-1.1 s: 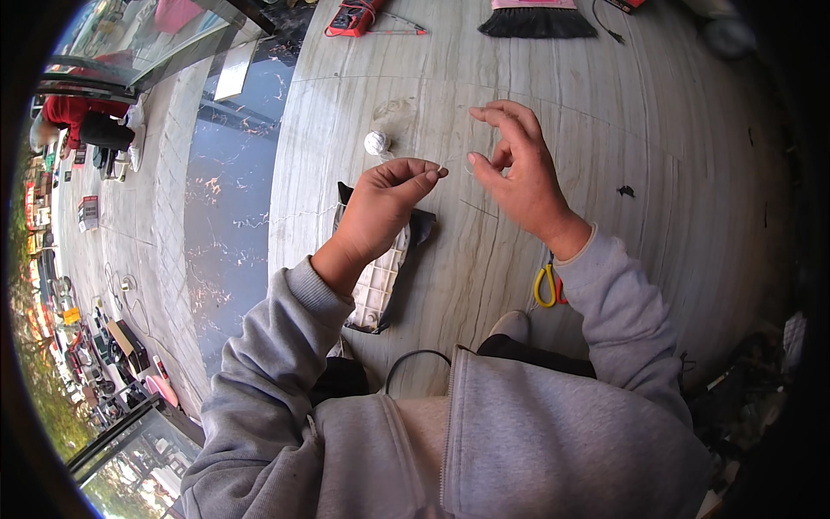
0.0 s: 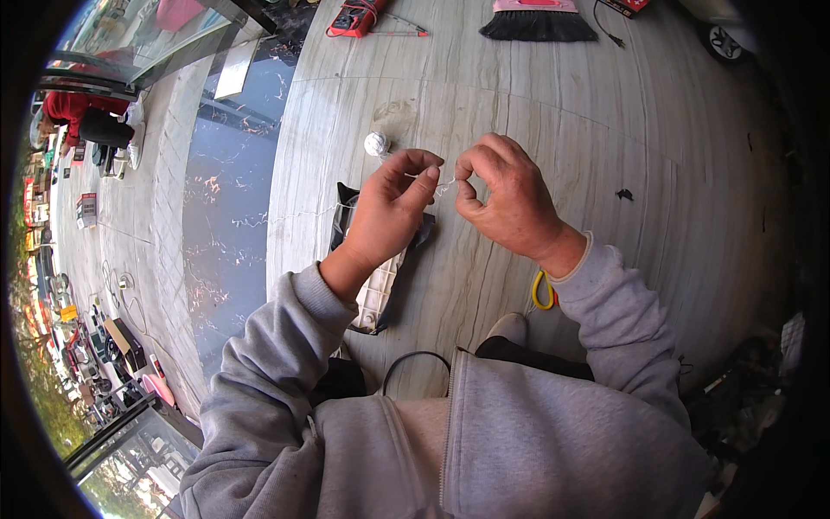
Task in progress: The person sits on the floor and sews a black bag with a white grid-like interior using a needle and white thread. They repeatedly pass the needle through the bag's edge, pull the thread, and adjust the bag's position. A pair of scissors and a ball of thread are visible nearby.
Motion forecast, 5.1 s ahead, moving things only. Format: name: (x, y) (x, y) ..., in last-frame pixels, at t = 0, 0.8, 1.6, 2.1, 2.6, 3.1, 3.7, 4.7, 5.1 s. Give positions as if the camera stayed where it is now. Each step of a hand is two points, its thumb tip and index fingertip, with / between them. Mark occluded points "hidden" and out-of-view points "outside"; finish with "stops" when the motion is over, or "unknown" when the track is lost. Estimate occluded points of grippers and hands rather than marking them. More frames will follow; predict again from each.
left hand: (434, 174)/(435, 168) (440, 197)/(440, 183) (441, 193)/(437, 187) stops

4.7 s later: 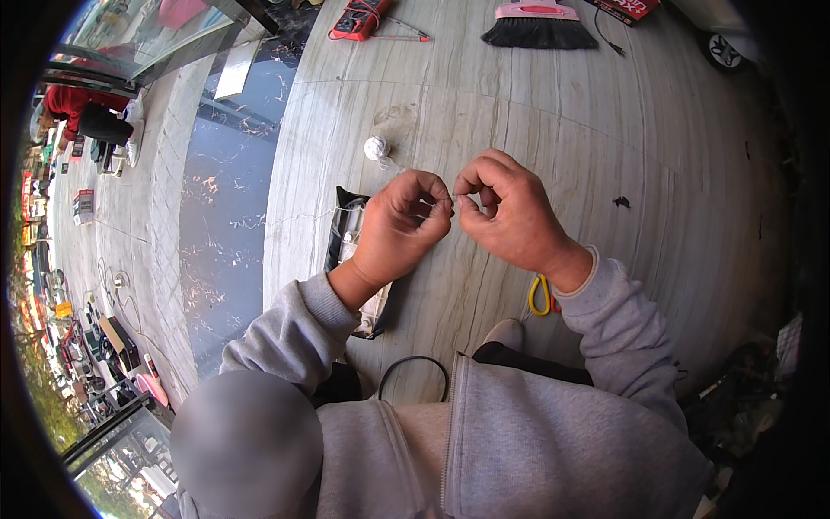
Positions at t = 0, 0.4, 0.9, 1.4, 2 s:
left hand: (445, 206)/(440, 198) (445, 203)/(440, 197) (447, 194)/(446, 189) (444, 204)/(442, 202) (434, 192)/(437, 193)
right hand: (469, 203)/(467, 188) (471, 203)/(463, 191) (467, 201)/(465, 200) (473, 198)/(470, 199) (475, 201)/(472, 205)

